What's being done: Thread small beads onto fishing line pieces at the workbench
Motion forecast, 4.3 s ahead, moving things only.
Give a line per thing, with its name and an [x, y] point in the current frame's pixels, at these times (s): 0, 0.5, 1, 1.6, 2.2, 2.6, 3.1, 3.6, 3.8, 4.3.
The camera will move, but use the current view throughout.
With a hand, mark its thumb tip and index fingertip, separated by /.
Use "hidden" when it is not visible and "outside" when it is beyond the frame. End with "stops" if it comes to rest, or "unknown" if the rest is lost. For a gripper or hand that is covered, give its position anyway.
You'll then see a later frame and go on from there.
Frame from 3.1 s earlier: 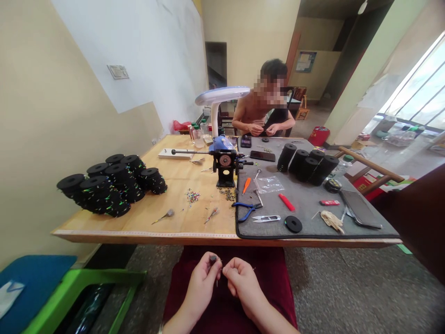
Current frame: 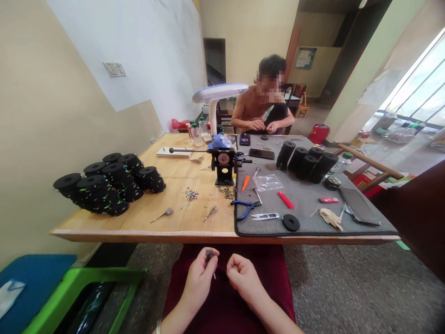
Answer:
bead threader bundle with white stem: [210, 261] [208, 266] [208, 264] [212, 264] [215, 268] [214, 265] [215, 264] stops
left hand: [218, 255]/[218, 255] [219, 264]/[218, 258] [222, 259]/[220, 266] [220, 259]/[222, 257] [226, 261]/[221, 267] [225, 260]/[220, 266] [227, 261]/[221, 268] [227, 264]/[222, 272] [229, 265]/[224, 274] [227, 265]/[223, 270]
right hand: [230, 273]/[231, 273] [232, 266]/[233, 268] [227, 269]/[228, 271] [225, 264]/[228, 270] [222, 262]/[228, 269] [221, 268]/[225, 275] [221, 266]/[226, 273] [223, 260]/[228, 267] [222, 259]/[227, 265] [229, 254]/[233, 262]

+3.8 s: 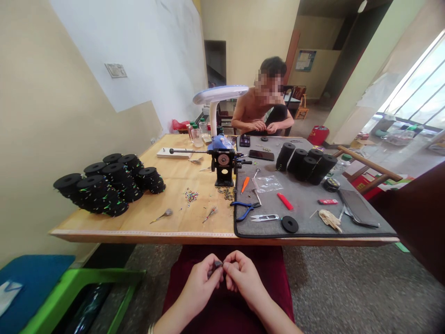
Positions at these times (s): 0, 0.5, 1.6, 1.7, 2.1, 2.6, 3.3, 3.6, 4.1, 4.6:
bead threader bundle with white stem: [217, 266] [217, 268] [209, 261] [203, 257] [206, 269] [207, 258] [197, 232] [193, 222] [188, 209] [188, 209]
bead threader bundle with thin yellowish stem: [164, 214] [164, 214] [164, 214] [164, 214] [164, 214] [164, 214] [164, 214] [164, 214] [163, 212] [215, 266]
left hand: [228, 266]/[224, 275] [226, 266]/[222, 271] [218, 254]/[217, 258] [213, 250]/[213, 254] [220, 261]/[220, 264] [222, 256]/[219, 265] [194, 214]/[198, 210] [192, 208]/[191, 197] [162, 216]/[166, 211] [221, 267]/[219, 267]
right hand: [222, 259]/[226, 266] [228, 255]/[232, 263] [228, 276]/[230, 277] [230, 274]/[232, 276] [226, 267]/[229, 271] [222, 267]/[225, 268] [223, 253]/[230, 258] unknown

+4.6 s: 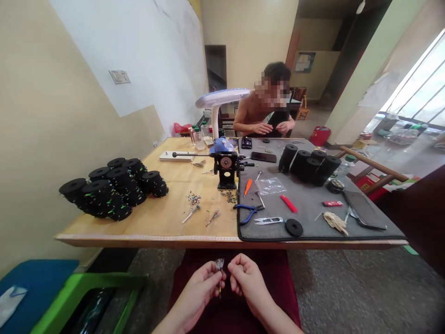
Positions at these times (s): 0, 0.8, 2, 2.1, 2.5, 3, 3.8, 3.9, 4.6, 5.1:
bead threader bundle with thin yellowish stem: [220, 271] [224, 271] [218, 268] [218, 268] [218, 267] [219, 269] [216, 270] [215, 268] [200, 260] [216, 264]
left hand: [226, 272]/[223, 272] [231, 274]/[227, 277] [227, 267]/[223, 271] [227, 268]/[223, 271] [227, 268]/[223, 270] [230, 270]/[225, 276] [230, 269]/[227, 276] [227, 267]/[225, 275] [211, 261]/[211, 259] [229, 263]/[226, 271]
right hand: [228, 261]/[231, 270] [225, 265]/[231, 272] [223, 277]/[228, 285] [223, 277]/[228, 285] [224, 274]/[229, 283] [226, 266]/[230, 273] [227, 264]/[232, 272] [225, 268]/[230, 275] [231, 266]/[236, 273] [226, 271]/[232, 278]

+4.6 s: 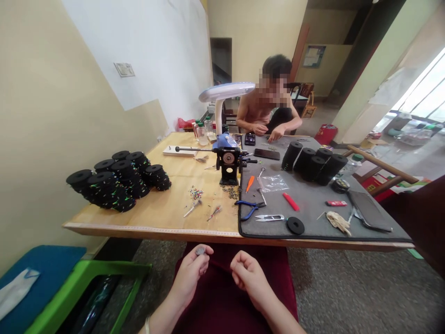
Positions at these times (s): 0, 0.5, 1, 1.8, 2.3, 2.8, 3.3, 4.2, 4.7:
bead threader bundle with thin yellowish stem: [200, 253] [215, 258] [216, 253] [222, 245] [184, 225] [164, 212] stops
fishing line with small beads: hidden hidden hidden [237, 264] [237, 261] [238, 258] [238, 255] [240, 263] [236, 260]
left hand: [210, 255]/[211, 253] [229, 258]/[225, 265] [229, 253]/[222, 260] [236, 243]/[229, 251] [194, 222]/[194, 230] [191, 224]/[190, 220] [239, 248]/[237, 255] [237, 258]/[232, 267] [238, 262]/[233, 271]
right hand: [230, 261]/[235, 268] [225, 265]/[231, 272] [229, 269]/[230, 277] [244, 261]/[238, 255] [229, 248]/[234, 256] [232, 247]/[235, 254] [242, 253]/[240, 261] [250, 264]/[251, 265] [240, 260]/[242, 269]

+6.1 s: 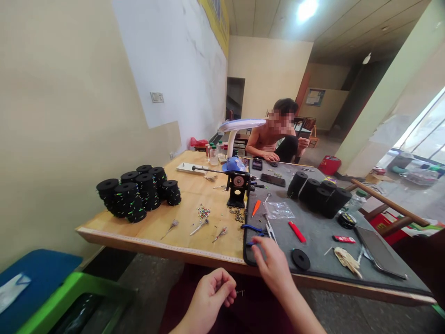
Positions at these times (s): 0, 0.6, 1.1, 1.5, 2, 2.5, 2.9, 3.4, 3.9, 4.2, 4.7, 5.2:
fishing line with small beads: [240, 292] hidden hidden hidden hidden hidden [205, 253] [213, 256] [213, 256] [217, 255] [237, 269] [247, 274]
left hand: [238, 278]/[233, 291] [199, 257]/[202, 263] [174, 259]/[176, 258] [186, 270]/[193, 260] [187, 270]/[194, 254] [191, 268]/[196, 250] [194, 267]/[196, 250] [195, 266]/[199, 251] [194, 266]/[198, 250] [204, 259]/[210, 252] [233, 267]/[229, 277] [244, 273]/[239, 282]
right hand: [254, 246]/[251, 240] [207, 266]/[206, 272] [201, 251]/[198, 256] [203, 252]/[200, 256] [203, 251]/[201, 255] [207, 252]/[204, 254] [224, 256]/[220, 258] [231, 259]/[228, 262] [231, 258]/[229, 262] [229, 261]/[227, 264] [245, 260]/[237, 269] [257, 277]/[255, 283]

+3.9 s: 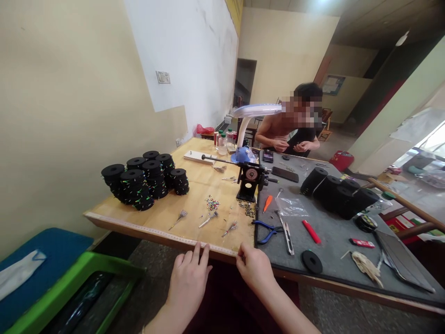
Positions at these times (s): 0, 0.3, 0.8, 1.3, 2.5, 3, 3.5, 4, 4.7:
fishing line with small beads: [222, 251] [228, 253] [252, 272] [264, 279] [271, 285] [274, 287] [268, 286] [266, 282] [265, 284]
left hand: [204, 260]/[207, 245] [216, 257]/[222, 250] [248, 270]/[244, 280] [262, 280]/[256, 288] [269, 283]/[264, 293] [273, 287]/[266, 295] [271, 288]/[263, 295] [268, 282]/[262, 290] [268, 284]/[261, 292]
right hand: [242, 255]/[239, 258] [240, 258]/[238, 261] [261, 262]/[251, 271] [273, 282]/[271, 288] [280, 289]/[278, 298] [283, 295]/[275, 285] [272, 288]/[270, 293] [273, 287]/[270, 294] [270, 289]/[266, 281]

